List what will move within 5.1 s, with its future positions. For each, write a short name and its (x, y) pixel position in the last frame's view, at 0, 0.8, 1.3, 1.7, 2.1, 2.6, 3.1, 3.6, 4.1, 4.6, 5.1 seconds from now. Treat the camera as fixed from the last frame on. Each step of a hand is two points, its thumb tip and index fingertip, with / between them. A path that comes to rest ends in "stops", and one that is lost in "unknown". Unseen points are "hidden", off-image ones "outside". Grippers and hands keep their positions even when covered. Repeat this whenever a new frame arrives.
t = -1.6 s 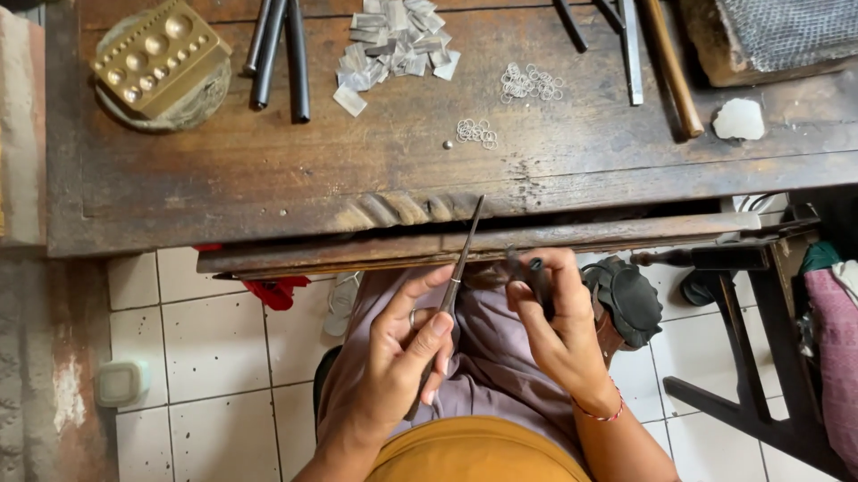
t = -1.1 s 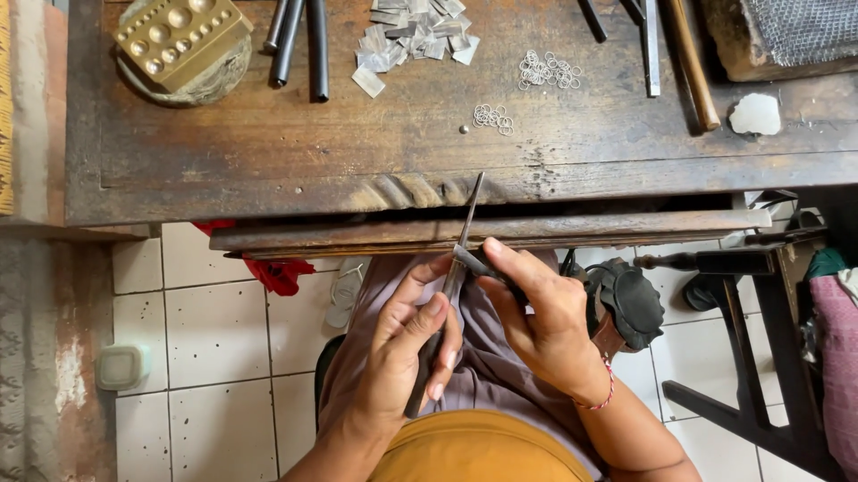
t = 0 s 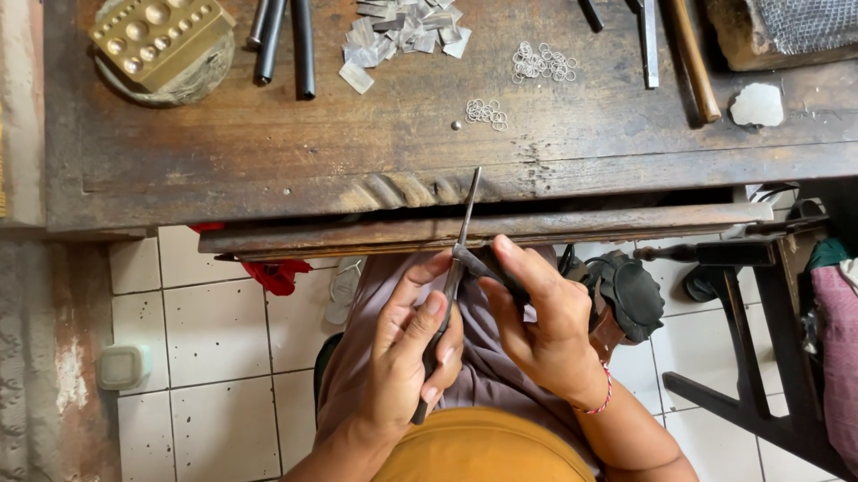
tapered steel mandrel: (452, 284) (460, 278) (458, 279) (454, 279) (450, 277) (447, 275) (452, 272) (458, 277) (458, 277) (454, 272) (440, 267)
black-handled metal pliers: (496, 272) (521, 250) (497, 253) (501, 262) (484, 250) (488, 249) (549, 252) (533, 251) (485, 248) (548, 264) (531, 254)
small silver ring: (459, 261) (468, 256) hidden hidden hidden hidden (458, 248) (468, 254) (465, 254) (463, 253) (449, 243)
left hand: (437, 298)/(456, 260) (469, 303)/(455, 250) (459, 303)/(457, 268) (456, 302)/(455, 264) (463, 303)/(450, 263) (443, 288)/(447, 267) (437, 279)/(456, 233) (466, 302)/(464, 251) (457, 299)/(460, 271) (437, 285)/(455, 239) (446, 292)/(447, 242)
right hand: (489, 287)/(503, 248) (504, 264)/(506, 204) (486, 275)/(462, 208) (488, 279)/(482, 217) (481, 271)/(450, 203) (475, 274)/(455, 203) (517, 267)/(542, 207) (520, 273)/(522, 218) (489, 277)/(463, 209) (527, 279)/(550, 229) (517, 270)/(541, 203)

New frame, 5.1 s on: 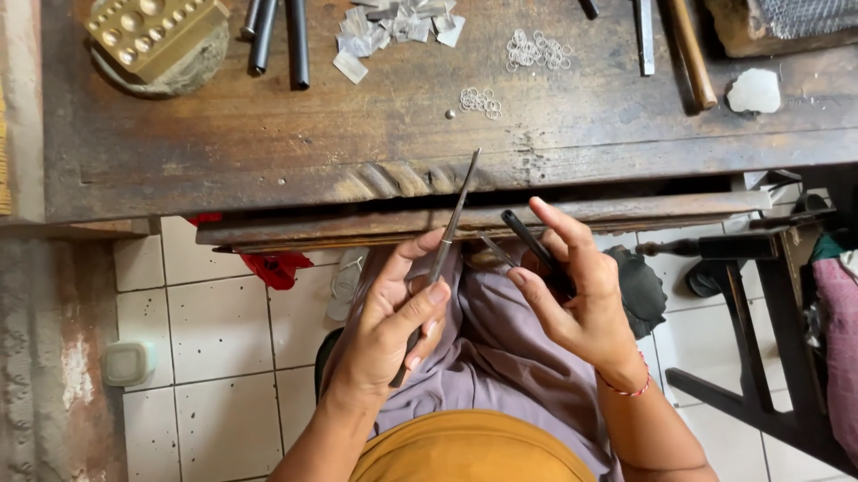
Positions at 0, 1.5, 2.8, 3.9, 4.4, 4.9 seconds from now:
tapered steel mandrel: (437, 265) (443, 287) (446, 273) (442, 271) (439, 279) (429, 280)
black-handled metal pliers: (528, 252) (494, 265) (489, 252) (479, 259) (479, 258) (465, 268)
left hand: (443, 290)/(445, 240) (436, 301)/(451, 260) (446, 294)/(448, 258) (454, 296)/(439, 256) (444, 298)/(441, 265) (428, 293)/(432, 259)
right hand: (514, 268)/(538, 201) (491, 288)/(467, 227) (499, 263)/(486, 221) (496, 273)/(480, 226) (484, 276)/(479, 228) (483, 287)/(467, 241)

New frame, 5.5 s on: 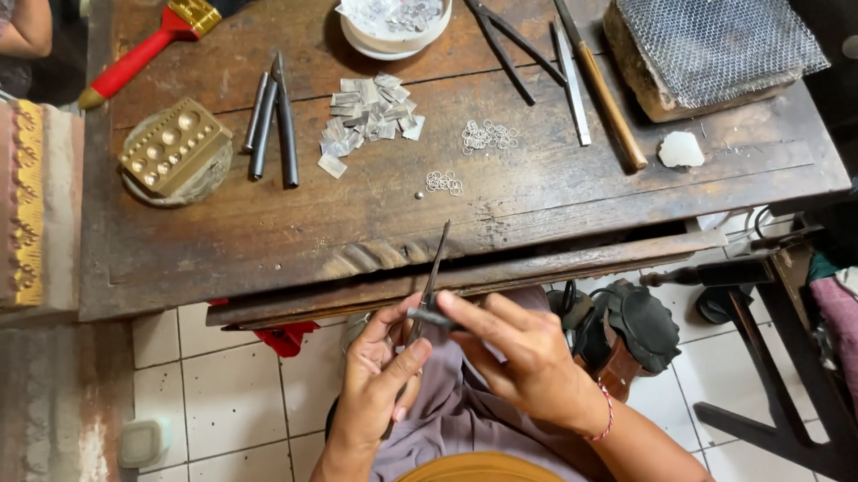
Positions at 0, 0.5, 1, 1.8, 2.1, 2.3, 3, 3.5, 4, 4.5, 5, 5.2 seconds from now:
black-handled metal pliers: (445, 319) (436, 321) (438, 312) (498, 303) (469, 309) (445, 306) (465, 291) (440, 313) (434, 307) (455, 313) (470, 308) (462, 319)
left hand: (425, 345)/(422, 299) (434, 354)/(422, 310) (416, 346)/(426, 309) (416, 338)/(420, 297) (415, 337)/(419, 298) (418, 339)/(420, 306) (430, 343)/(402, 285) (407, 337)/(414, 300) (413, 340)/(416, 310) (416, 346)/(425, 311) stops
right hand: (461, 337)/(447, 297) (458, 330)/(426, 302) (448, 330)/(441, 293) (483, 314)/(509, 280) (471, 317)/(479, 297) (463, 314)/(455, 300) (461, 307)/(453, 262) (453, 324)/(443, 293) (450, 316)/(440, 298) (453, 321)/(459, 293) (466, 316)/(475, 283) (458, 329)/(467, 295)

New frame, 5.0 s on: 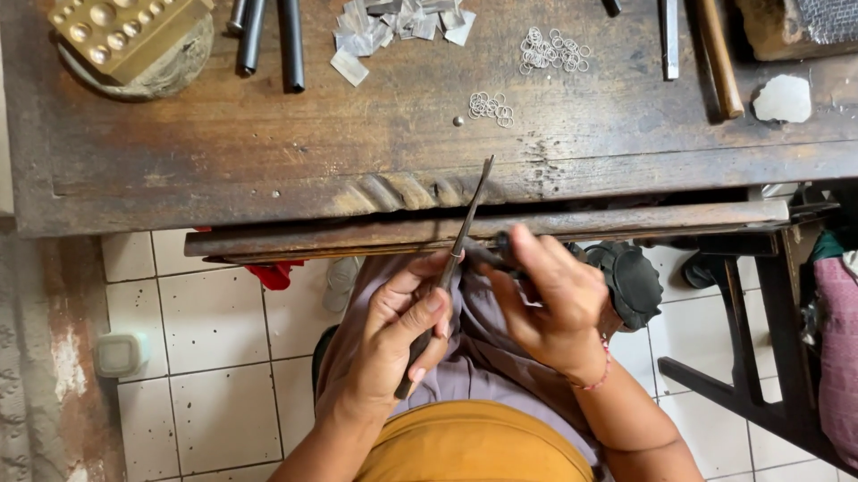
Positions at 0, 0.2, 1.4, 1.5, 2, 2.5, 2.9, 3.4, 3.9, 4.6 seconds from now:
tapered steel mandrel: (449, 274) (448, 273) (446, 278) (444, 276) (449, 270) (448, 270) (451, 273) (443, 290) (457, 330) (493, 340)
black-handled metal pliers: (504, 260) (492, 271) (478, 259) (479, 264) (507, 267) (493, 272) (489, 266) (526, 303) (534, 300) (559, 103)
left hand: (437, 297)/(454, 260) (435, 296)/(451, 261) (462, 306)/(453, 255) (454, 303)/(450, 255) (437, 290)/(453, 255) (441, 290)/(444, 259) (458, 295)/(448, 257) (454, 310)/(435, 297) (472, 335)/(457, 325) (491, 351)/(478, 348)
right hand: (496, 268)/(517, 232) (483, 281)/(504, 245) (482, 273)/(482, 227) (484, 274)/(490, 235) (483, 270)/(531, 247) (471, 277)/(509, 240) (492, 276)/(501, 245) (504, 295)/(504, 260) (495, 314)/(491, 302) (556, 113)/(552, 76)

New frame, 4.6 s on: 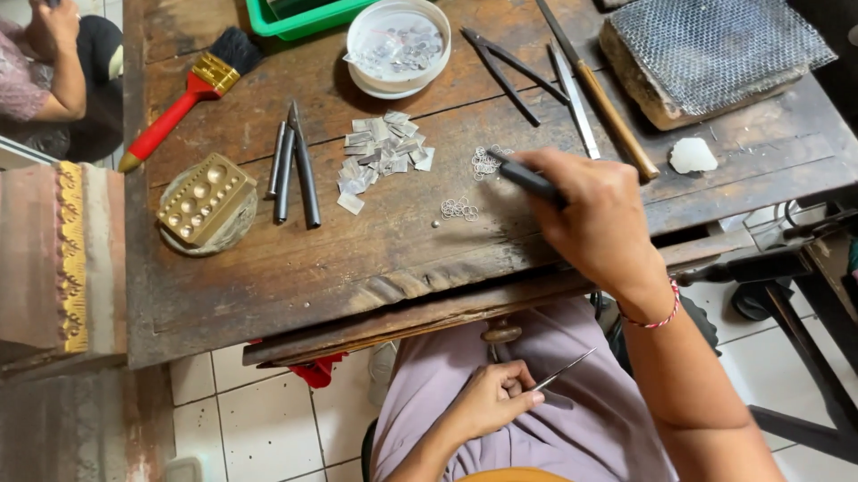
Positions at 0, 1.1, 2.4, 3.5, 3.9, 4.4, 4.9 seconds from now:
tapered steel mandrel: (539, 387) (536, 389) (512, 415) (469, 391) (478, 382) (480, 390) (471, 396)
black-handled metal pliers: (528, 178) (517, 178) (532, 201) (584, 283) (585, 297) (581, 283) (535, 336)
small silver ring: hidden hidden hidden hidden hidden (542, 317) (481, 376)
left hand: (539, 397)/(527, 397) (536, 402)/(522, 402) (509, 440)/(492, 436) (473, 412)/(458, 417) (483, 401)/(467, 409) (484, 406)/(466, 414) (466, 409)/(476, 419)
right hand: (529, 184)/(518, 162) (527, 183)/(517, 163) (532, 207)/(517, 196) (546, 265)/(545, 263) (534, 304)/(525, 306) (552, 308)/(547, 307) (492, 375)/(494, 361)

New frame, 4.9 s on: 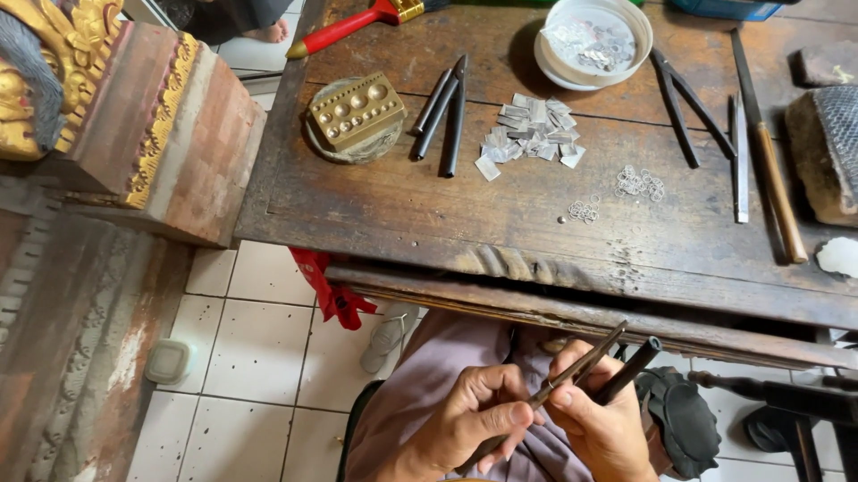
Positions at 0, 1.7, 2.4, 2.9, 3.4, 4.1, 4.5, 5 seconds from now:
tapered steel mandrel: (536, 399) (541, 462) (535, 430) (540, 431) (535, 429) (530, 410) (527, 396) (548, 384)
black-handled metal pliers: (614, 370) (817, 305) outside (756, 305) (736, 250) (657, 355) (716, 369) (713, 353)
flat steel tweezers: (740, 159) (740, 159) (740, 159) (740, 159) (743, 182) (759, 161) stops
left hand: (531, 408)/(531, 422) (529, 467)/(513, 459) (529, 436)/(519, 435) stops
right hand: (556, 389)/(557, 377) (777, 287)/(789, 277) (832, 304)/(808, 294) (772, 332)/(749, 278) (773, 276)/(744, 230) (670, 343)/(659, 299) (670, 327)/(660, 322) (656, 331)/(630, 330)

